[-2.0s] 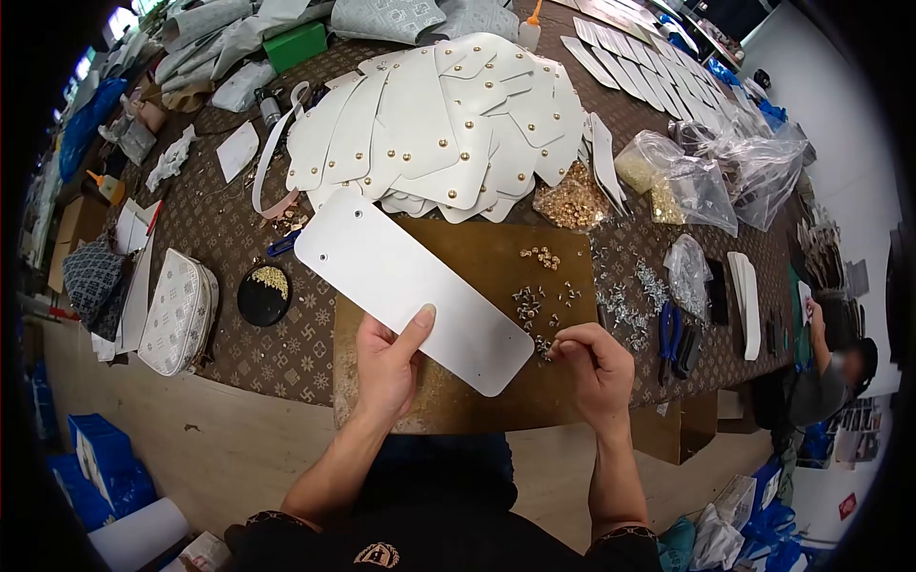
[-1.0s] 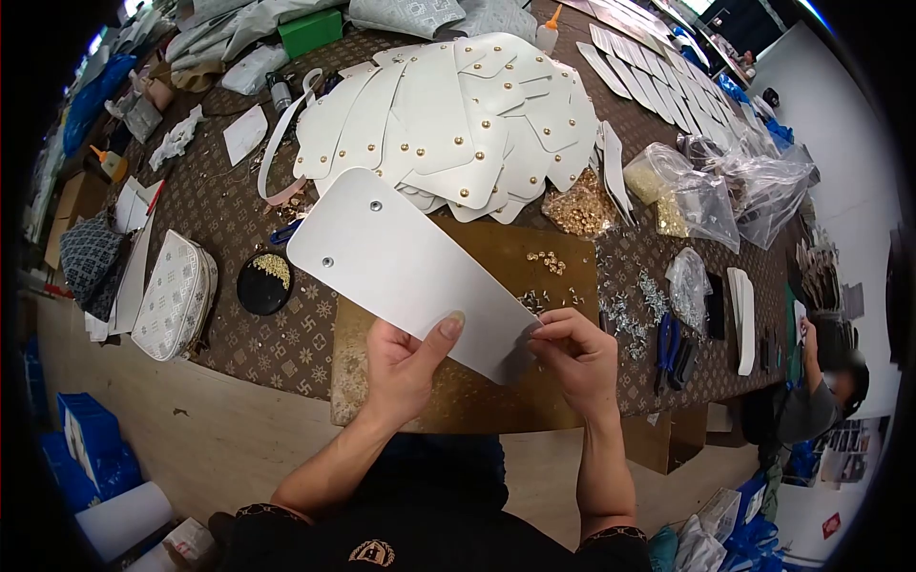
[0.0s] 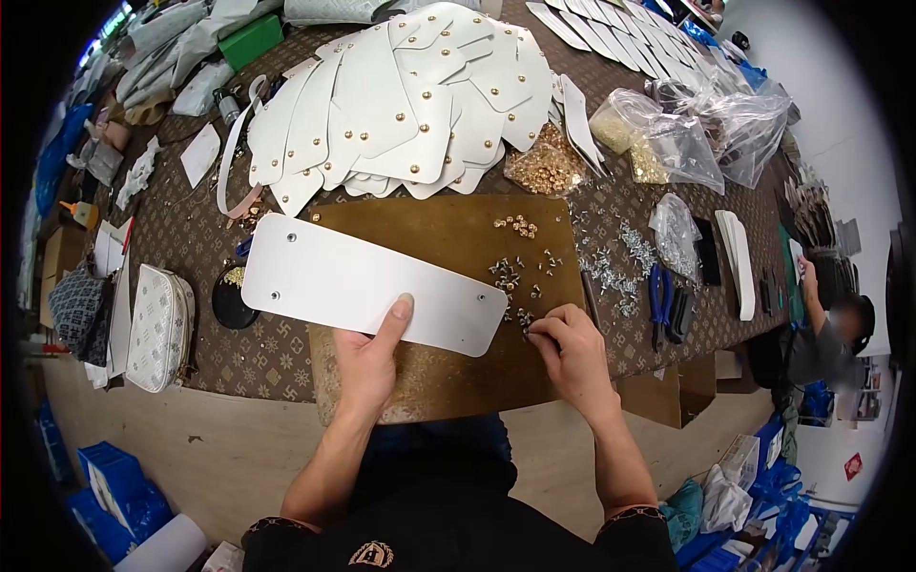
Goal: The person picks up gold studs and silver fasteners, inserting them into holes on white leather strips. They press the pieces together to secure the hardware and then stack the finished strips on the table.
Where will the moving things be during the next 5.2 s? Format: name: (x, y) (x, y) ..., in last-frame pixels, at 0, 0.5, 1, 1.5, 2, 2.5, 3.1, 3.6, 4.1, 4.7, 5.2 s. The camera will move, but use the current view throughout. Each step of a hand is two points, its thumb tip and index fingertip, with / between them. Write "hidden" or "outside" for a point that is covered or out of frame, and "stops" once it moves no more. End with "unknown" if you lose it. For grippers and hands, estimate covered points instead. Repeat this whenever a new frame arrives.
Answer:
white leather strip: (372, 287) (375, 280) (379, 277) (394, 280) (410, 283) (527, 122) (581, 121) stops
white leather strip: hidden hidden hidden hidden hidden hidden hidden hidden hidden (358, 291) (347, 312)
small silver fastener: (481, 297) (479, 285) (483, 277) (499, 266) (518, 274) hidden hidden hidden hidden hidden hidden
small silver fastener: (527, 330) (540, 318) (536, 324) (499, 322) hidden hidden hidden hidden hidden hidden hidden
left hand: (404, 301)/(398, 280) (403, 296)/(393, 272) (407, 291)/(398, 269) (420, 288)/(420, 274) (436, 302)/(427, 276) (563, 144)/(552, 116) (480, 251)/(474, 201) (431, 289)/(423, 250) (488, 301)/(474, 249) (346, 330)/(331, 290) (372, 340)/(313, 304)
right hand: (538, 335)/(539, 326) (553, 313)/(549, 309) (546, 322)/(544, 315) (502, 333)/(505, 322) (505, 328)/(505, 318) (570, 301)/(574, 278) (732, 265)/(752, 259) (615, 151)/(626, 140) (534, 156)/(536, 145) (396, 268)/(393, 255) (397, 354)/(380, 339)

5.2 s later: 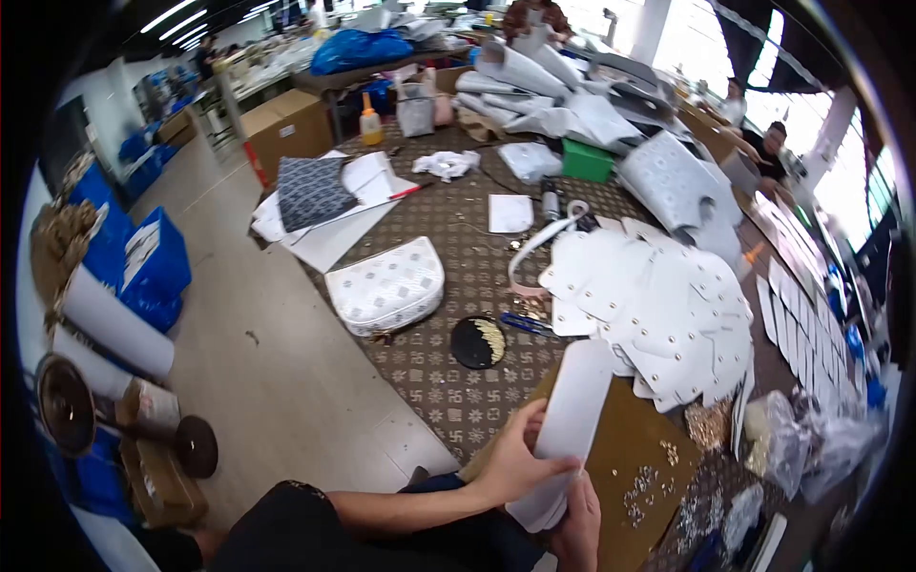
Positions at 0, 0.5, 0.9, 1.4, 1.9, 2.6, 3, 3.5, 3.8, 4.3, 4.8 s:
white leather strip: (567, 429) (536, 427) (548, 456) (589, 499) (594, 512) (597, 510) (591, 517) (594, 505) (592, 505) (591, 507) (585, 510)
small silver fastener: hidden hidden hidden hidden hidden hidden hidden hidden hidden (649, 499) (629, 479)
left hand: (574, 458)/(547, 405) (541, 420)/(539, 399) (555, 443)/(562, 419) (608, 474)/(615, 466) (612, 500)/(628, 479) (608, 501)/(630, 475) (605, 503)/(632, 482) (609, 488)/(621, 466) (609, 489)/(620, 465) (608, 495)/(627, 465) (601, 503)/(631, 469)
right hand: (577, 477)/(561, 459) (574, 476)/(567, 461) (635, 520)/(647, 513) (646, 529)/(650, 528) (663, 514)/(662, 515) (645, 500)/(650, 496) (647, 497)/(659, 493) (635, 519)/(648, 511) (640, 519)/(646, 516) (651, 504)/(654, 498) (628, 486)/(638, 479)

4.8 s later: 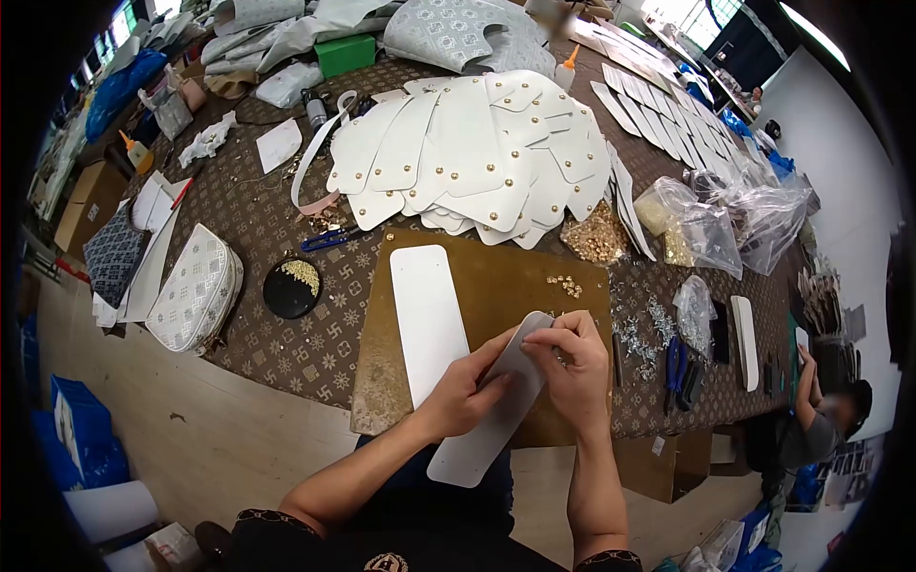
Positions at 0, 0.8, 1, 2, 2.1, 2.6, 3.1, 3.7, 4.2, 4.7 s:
white leather strip: (494, 400) (492, 413) (492, 413) (461, 327) (458, 326) (442, 318) (438, 319) (455, 327) (432, 317) (429, 320)
small silver fastener: hidden hidden hidden (380, 277) (375, 279) (363, 291) (363, 304) (368, 315) (334, 315) (333, 328)
small silver fastener: (522, 343) hidden hidden (414, 245) (409, 246) (396, 251) (399, 262) (404, 272) (349, 266) (341, 280)
small silver fastener: hidden hidden hidden hidden (589, 370) (527, 378) (525, 373) (543, 370) (522, 329) (527, 324)
left hand: (508, 383)/(520, 330) (498, 390)/(528, 337) (498, 390)/(528, 337) (475, 339)/(464, 295) (476, 341)/(464, 295) (475, 345)/(472, 300) (482, 354)/(471, 296) (503, 372)/(498, 326) (474, 337)/(460, 302) (476, 340)/(458, 298)
right hand: (528, 350)/(533, 339) (536, 353)/(543, 345) (535, 348)/(546, 343) (599, 372)/(599, 369) (592, 377)/(593, 371) (527, 381)/(536, 370) (529, 376)/(539, 368) (564, 356)/(572, 349) (586, 339)/(588, 337) (515, 371)/(515, 364)

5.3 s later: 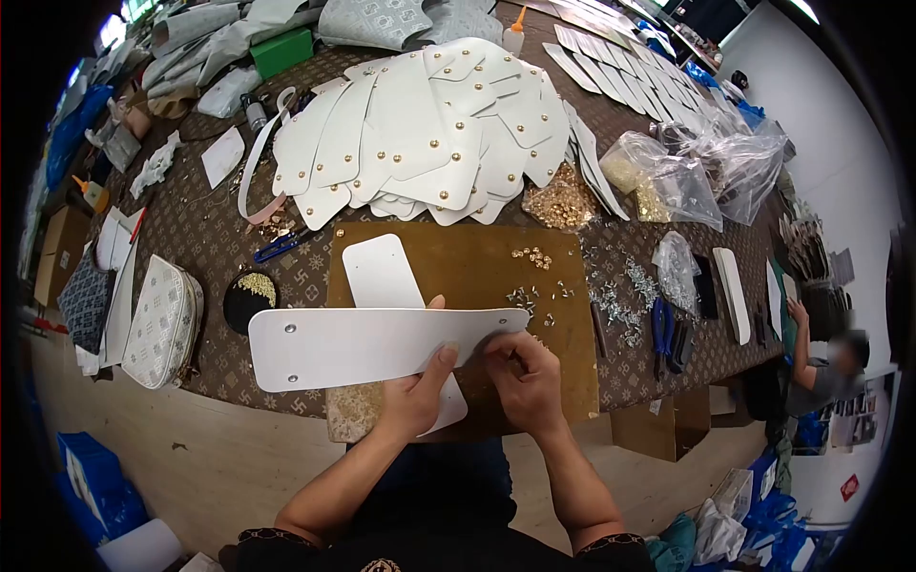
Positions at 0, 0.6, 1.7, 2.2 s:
white leather strip: (386, 345) (594, 160) stops
thin stack of white leather strips: (388, 283) (408, 333) (390, 307) (373, 307)
left hand: (448, 347)/(426, 302) (432, 356)/(381, 291) (372, 318)/(354, 282) (352, 316)/(335, 286)
right hand: (488, 357)/(490, 353) (588, 296)/(593, 282) (568, 326)/(569, 319) (542, 326)/(543, 315)

